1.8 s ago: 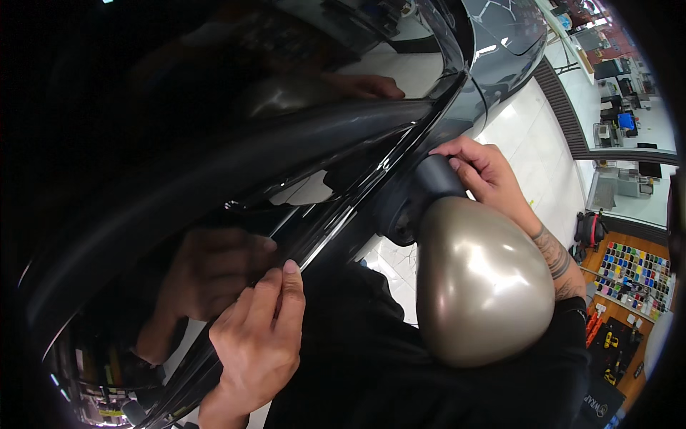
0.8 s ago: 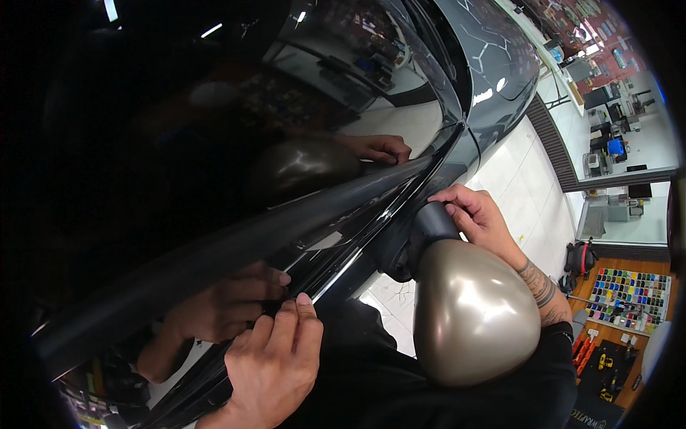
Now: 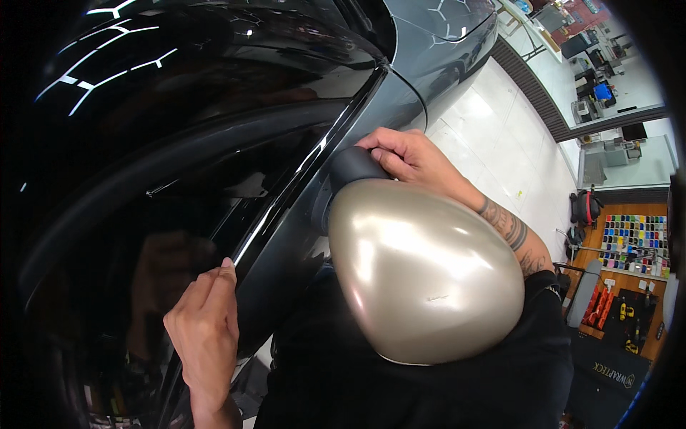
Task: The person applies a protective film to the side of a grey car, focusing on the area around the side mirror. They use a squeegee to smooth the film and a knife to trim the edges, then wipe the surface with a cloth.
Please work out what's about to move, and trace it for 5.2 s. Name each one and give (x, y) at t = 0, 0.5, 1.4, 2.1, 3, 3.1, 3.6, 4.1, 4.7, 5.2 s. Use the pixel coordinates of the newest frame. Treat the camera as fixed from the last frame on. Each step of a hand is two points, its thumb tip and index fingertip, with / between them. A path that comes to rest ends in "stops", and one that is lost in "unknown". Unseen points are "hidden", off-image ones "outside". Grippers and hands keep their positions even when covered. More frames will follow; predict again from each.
slim metal utility knife: (244, 246) (234, 249) (584, 24) (279, 201) (242, 259) (244, 246) (252, 246) (256, 244) stops
left hand: (228, 279)/(228, 270) (217, 287)/(215, 273) (171, 397)/(154, 363) (215, 344)/(191, 347) (321, 340)/(311, 332) (319, 336)/(308, 330) (252, 302)/(216, 326) (258, 304)/(222, 324) stops
right hand: (378, 152)/(363, 153) (372, 150)/(357, 150) (537, 74)/(469, 55) (317, 155)/(307, 155) (276, 221)/(267, 220) (282, 217)/(272, 214) (296, 213)/(265, 219) (300, 209)/(264, 220) (299, 207)/(265, 217) (306, 203)/(267, 218)

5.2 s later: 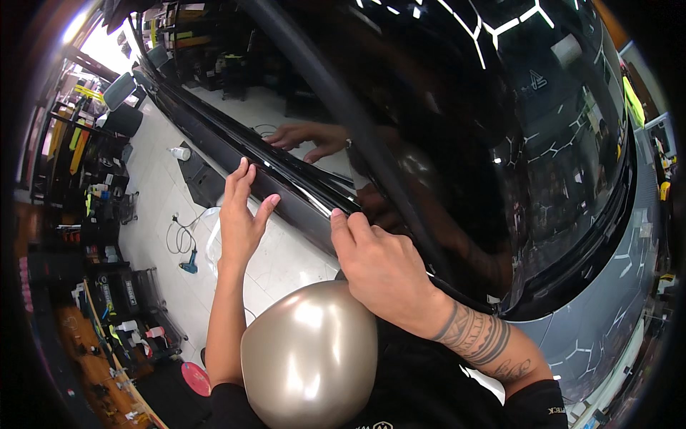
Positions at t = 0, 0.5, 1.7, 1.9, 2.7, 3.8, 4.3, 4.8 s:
slim metal utility knife: (319, 205) (319, 206) (335, 219) (340, 223) (361, 238) (387, 261) (396, 268) (409, 277)
right hand: (357, 249)/(342, 212) (354, 249)/(342, 214) (359, 251)/(360, 232) (363, 255)/(363, 234) (388, 275)/(387, 250) (416, 299)/(411, 271) (424, 304)/(419, 276) (436, 313)/(429, 284)

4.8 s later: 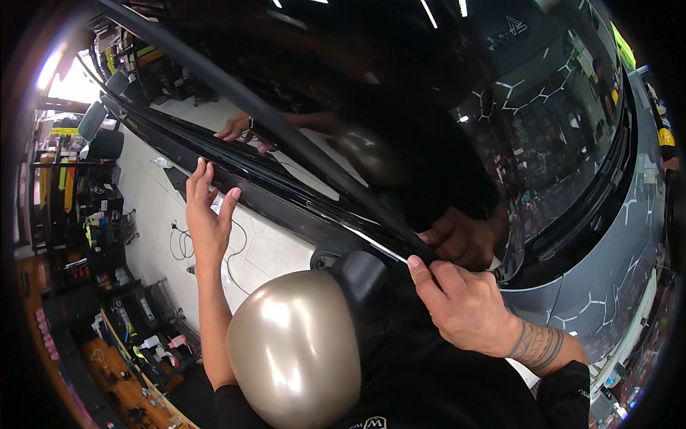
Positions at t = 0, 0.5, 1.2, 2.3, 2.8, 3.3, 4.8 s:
slim metal utility knife: (392, 254) (402, 262) (422, 269) (458, 282) (465, 283) (475, 285) (493, 283)
right hand: (428, 290)/(416, 259) (441, 295)/(426, 266) (462, 302)/(445, 274) (486, 305)/(478, 284) (497, 307)/(487, 285) (504, 307)/(496, 286) (517, 299)/(511, 287)

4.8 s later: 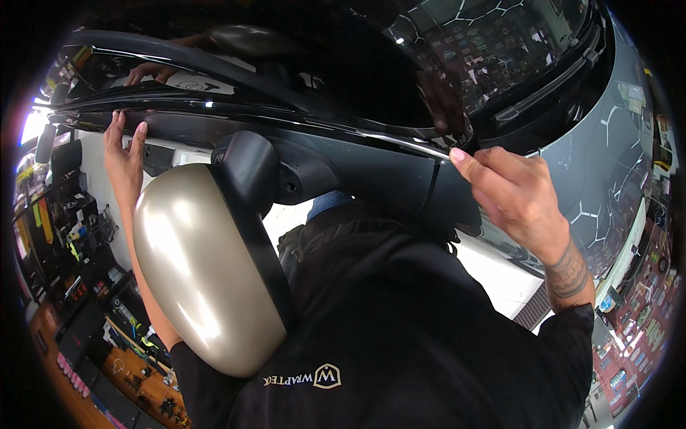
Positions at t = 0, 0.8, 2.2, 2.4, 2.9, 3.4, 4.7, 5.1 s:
slim metal utility knife: (431, 152) (443, 169) (455, 169) (446, 162) (426, 166) (433, 163) (444, 154) (444, 154)
left hand: (142, 122)/(123, 111) (140, 130)/(123, 116) (132, 128)/(122, 114) (108, 162)/(106, 142) (209, 201)/(243, 127) (216, 193)/(267, 121) (226, 189)/(276, 118) (229, 193)/(276, 117)
right hand: (474, 174)/(458, 154) (487, 194)/(470, 166) (496, 196)/(483, 173) (494, 195)/(481, 173) (488, 208)/(463, 174) (493, 202)/(468, 167) (499, 194)/(474, 155) (497, 192)/(472, 157)

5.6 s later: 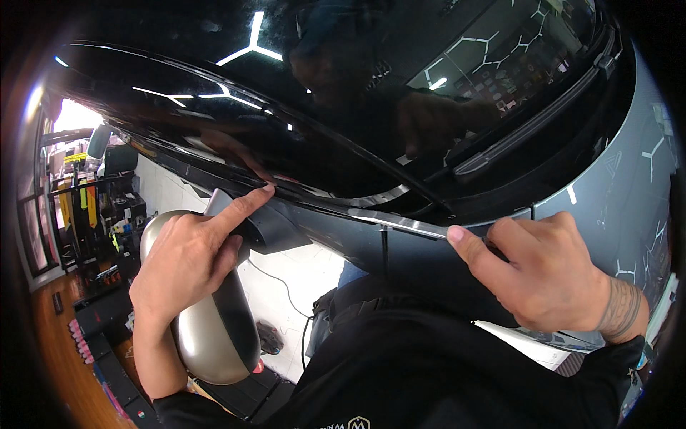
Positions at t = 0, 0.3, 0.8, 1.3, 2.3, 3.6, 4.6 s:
slim metal utility knife: (427, 230) (434, 236) (454, 239) (479, 241) (476, 209) (478, 221) (490, 222)
left hand: (226, 247)/(262, 190) (228, 246)/(265, 190) (225, 247)/(264, 190) (223, 246)/(262, 191) (279, 247)/(323, 192) (279, 260)/(333, 205) (287, 259)/(342, 204)
right hand: (493, 270)/(460, 233) (488, 265)/(471, 244) (510, 267)/(487, 245) (531, 267)/(509, 244) (533, 239)/(504, 208) (532, 243)/(508, 223) (536, 244)/(511, 224)

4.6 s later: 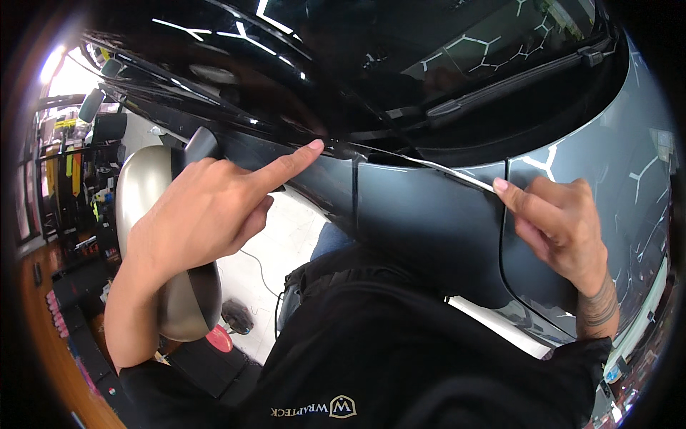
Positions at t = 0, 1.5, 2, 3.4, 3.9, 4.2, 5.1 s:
slim metal utility knife: (474, 181) (597, 268) (596, 222) (589, 219) (587, 230) (589, 237) (591, 248)
left hand: (251, 200)/(315, 143) (307, 154)/(347, 120) (356, 120)/(348, 111) (158, 94)/(159, 88) (169, 102)/(170, 93) (174, 105)/(172, 98) (179, 117)/(176, 110)
right hand: (522, 212)/(497, 182) (607, 276)/(542, 273) (604, 228)/(549, 247) (570, 231)/(552, 219) (572, 241)/(554, 227) (576, 245)/(556, 239) (577, 254)/(558, 250)

